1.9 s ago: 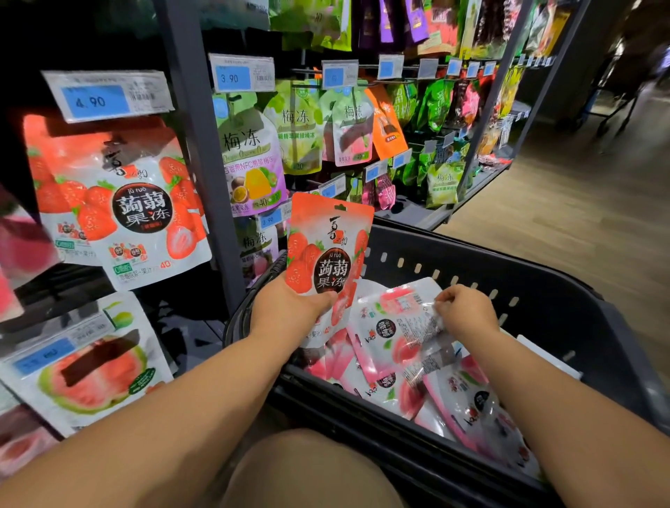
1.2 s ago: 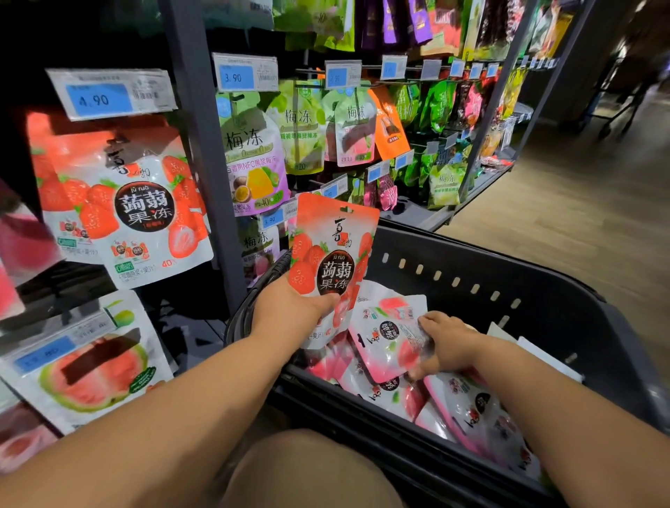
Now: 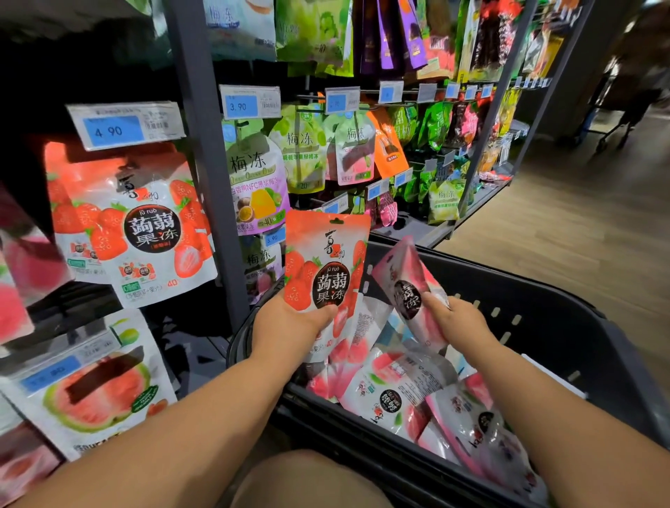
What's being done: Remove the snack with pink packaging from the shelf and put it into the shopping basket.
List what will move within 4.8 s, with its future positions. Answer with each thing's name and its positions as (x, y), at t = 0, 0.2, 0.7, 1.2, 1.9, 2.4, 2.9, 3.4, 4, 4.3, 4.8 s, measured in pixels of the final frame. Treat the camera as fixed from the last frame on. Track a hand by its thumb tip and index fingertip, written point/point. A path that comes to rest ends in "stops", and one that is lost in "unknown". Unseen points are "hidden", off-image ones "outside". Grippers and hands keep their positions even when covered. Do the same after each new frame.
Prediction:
red strawberry jelly pouch: (328, 284) (327, 284) (274, 265) (116, 267) (1, 221) outside (106, 220) (139, 230) (154, 233) (155, 227) (159, 227)
pink peach jelly pouch: (410, 297) (416, 286) (355, 249) (224, 249) (60, 274) (33, 276) (29, 286) (35, 293) (23, 292) outside outside
left hand: (335, 305)/(322, 300) (335, 306)/(324, 300) (302, 273)/(296, 272) (179, 282)/(179, 278) (42, 312)/(60, 284) (61, 294)/outside (67, 310)/outside (42, 318)/(29, 276) (43, 313)/outside outside outside
right hand: (422, 290)/(428, 319) (435, 276)/(422, 304) (392, 265)/(341, 260) (219, 275)/(239, 264) (57, 283)/(112, 251) (62, 256)/(71, 263) (95, 274)/(116, 249) (104, 296)/(111, 287) (152, 259)/(157, 258) (167, 248)/(165, 245) (170, 244)/(168, 246)

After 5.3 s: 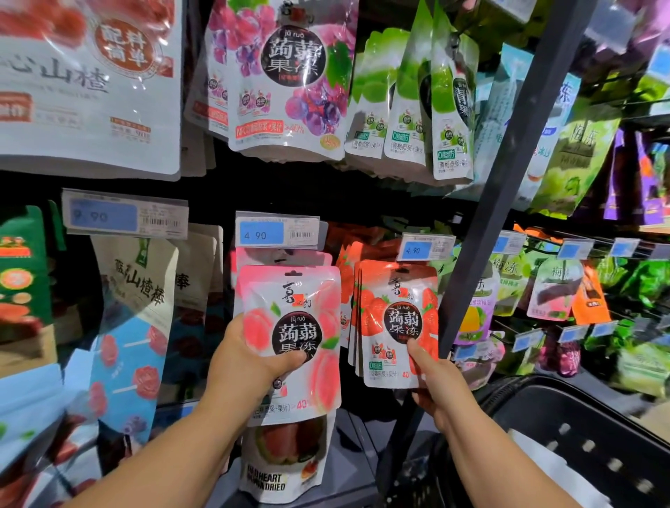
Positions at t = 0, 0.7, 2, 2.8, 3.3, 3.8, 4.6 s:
pink peach jelly pouch: (294, 338) (298, 340) (292, 314) (283, 315) (275, 312) (276, 310) (277, 306)
left hand: (305, 355)/(265, 315) (308, 356)/(269, 313) (294, 323)/(242, 264) (280, 325)/(243, 280) (331, 341)/(326, 300) (347, 332)/(345, 307) (404, 357)/(389, 339)
right hand: (407, 341)/(402, 358) (405, 335)/(421, 329) (304, 303)/(305, 307) (306, 310)/(326, 300) (373, 319)/(392, 289) (382, 318)/(396, 287) (480, 371)/(476, 342)

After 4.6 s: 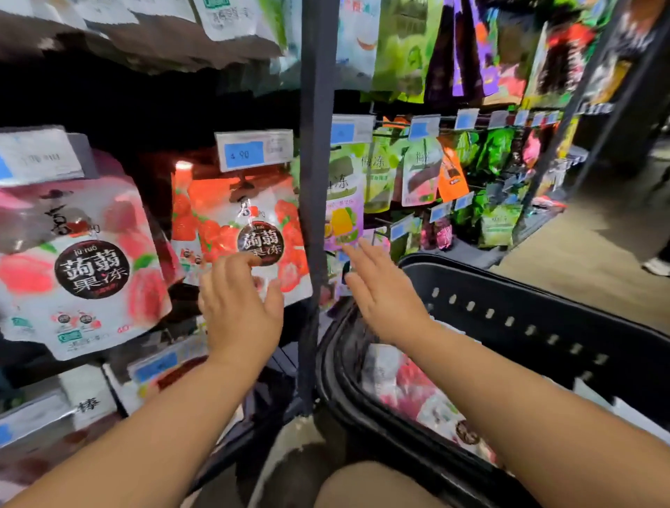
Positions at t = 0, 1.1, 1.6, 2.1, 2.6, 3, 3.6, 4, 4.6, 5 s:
pink peach jelly pouch: hidden (395, 381) (393, 387) (415, 364) (464, 319) (431, 340) (440, 356) (439, 314) (367, 284) (349, 298)
left hand: (269, 279)/(250, 266) (399, 342)/(396, 337) (398, 343)/(395, 340) (399, 345)/(394, 341) (430, 372)/(399, 291) (402, 336)/(416, 327) (423, 317)/(434, 311) (440, 320)/(391, 290) (387, 310)/(371, 299) (368, 321)/(356, 308)
right hand: (347, 269)/(344, 243) (388, 358)/(391, 341) (388, 351)/(391, 340) (432, 324)/(437, 333) (517, 308)/(509, 314) (476, 310)/(466, 319) (444, 330)/(459, 339) (457, 298)/(456, 315) (448, 321)/(444, 326) (413, 365)/(405, 357)

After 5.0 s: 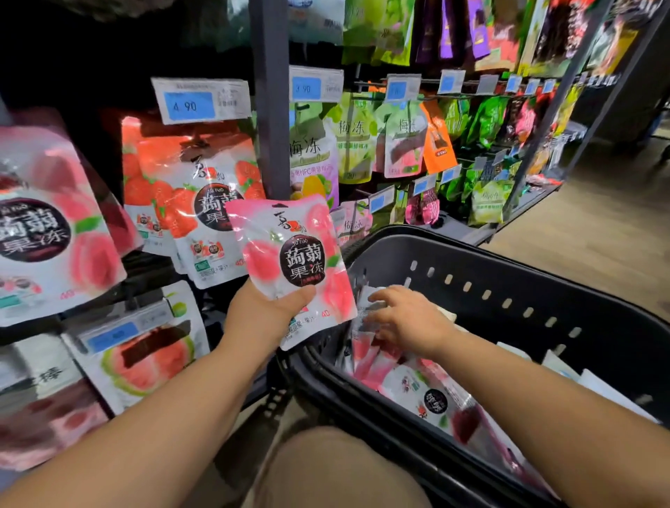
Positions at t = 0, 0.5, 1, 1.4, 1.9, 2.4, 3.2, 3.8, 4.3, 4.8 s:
pink peach jelly pouch: (299, 264) (297, 268) (276, 252) (249, 255) (160, 261) outside outside outside outside (77, 264)
pink peach jelly pouch: (377, 351) (373, 344) (384, 289) (355, 219) outside hidden hidden hidden hidden hidden
left hand: (320, 288)/(308, 275) (317, 291)/(304, 277) (296, 278)/(285, 263) (259, 285)/(250, 264) (192, 266)/(177, 251) outside outside outside outside outside/(5, 273)
right hand: (376, 334)/(369, 327) (363, 335)/(364, 331) (411, 278)/(414, 288) (415, 214)/(416, 241) (289, 217)/(292, 255) (40, 314)/(115, 218) outside/(57, 204) outside/(41, 199) (53, 241)/(86, 198) outside/(21, 258)

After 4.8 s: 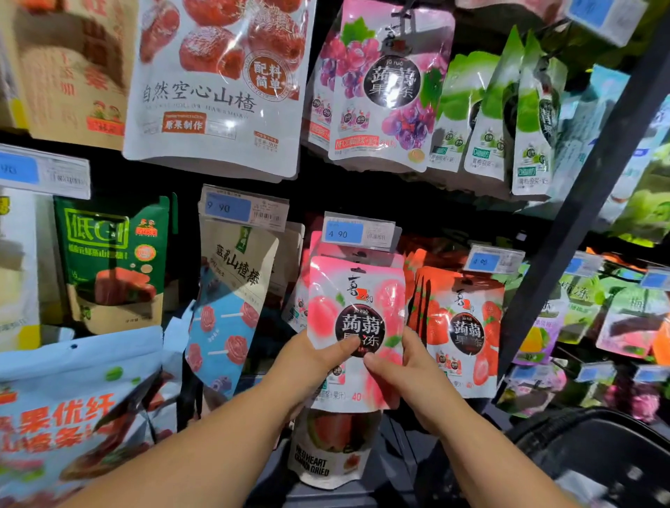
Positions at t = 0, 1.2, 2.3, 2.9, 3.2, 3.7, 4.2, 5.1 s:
pink peach jelly pouch: (357, 331) (359, 310) (347, 299) (343, 293) (345, 300) stops
left hand: (357, 340)/(355, 333) (359, 307)/(313, 260) (344, 290)/(336, 291) (374, 320)/(354, 284) (470, 362)/(445, 341) outside/(584, 496) (589, 487)/(573, 477) outside/(568, 484)
right hand: (359, 358)/(369, 328) (362, 317)/(383, 296) (360, 298)/(380, 273) (407, 329)/(416, 296) (513, 374)/(494, 383) outside outside/(550, 502) outside

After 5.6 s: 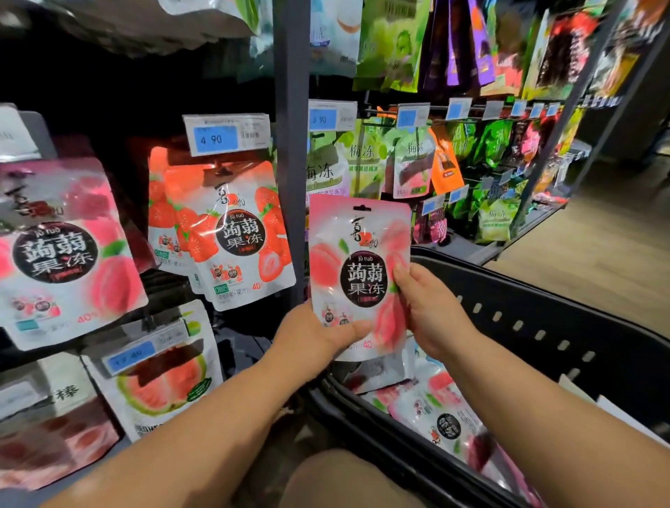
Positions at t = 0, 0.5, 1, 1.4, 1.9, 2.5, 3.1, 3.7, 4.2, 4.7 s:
pink peach jelly pouch: (362, 279) (301, 282) (298, 282) (297, 284) (283, 285) (182, 261) (30, 271) outside outside outside
pink peach jelly pouch: (379, 371) (379, 371) (369, 371) (372, 363) (395, 287) (186, 235) outside outside outside outside
left hand: (375, 331)/(361, 308) (318, 324)/(310, 308) (316, 321)/(308, 304) (317, 323)/(309, 307) (318, 323)/(305, 304) (253, 294)/(248, 281) (159, 310)/(143, 309) outside outside outside
right hand: (388, 257)/(377, 281) (374, 379)/(371, 357) (378, 386)/(373, 360) (386, 353)/(383, 358) (460, 266)/(450, 273) (349, 228)/(330, 232) (178, 313)/(208, 265) (112, 301)/(135, 261) (72, 299)/(105, 254) (56, 302)/(94, 252)

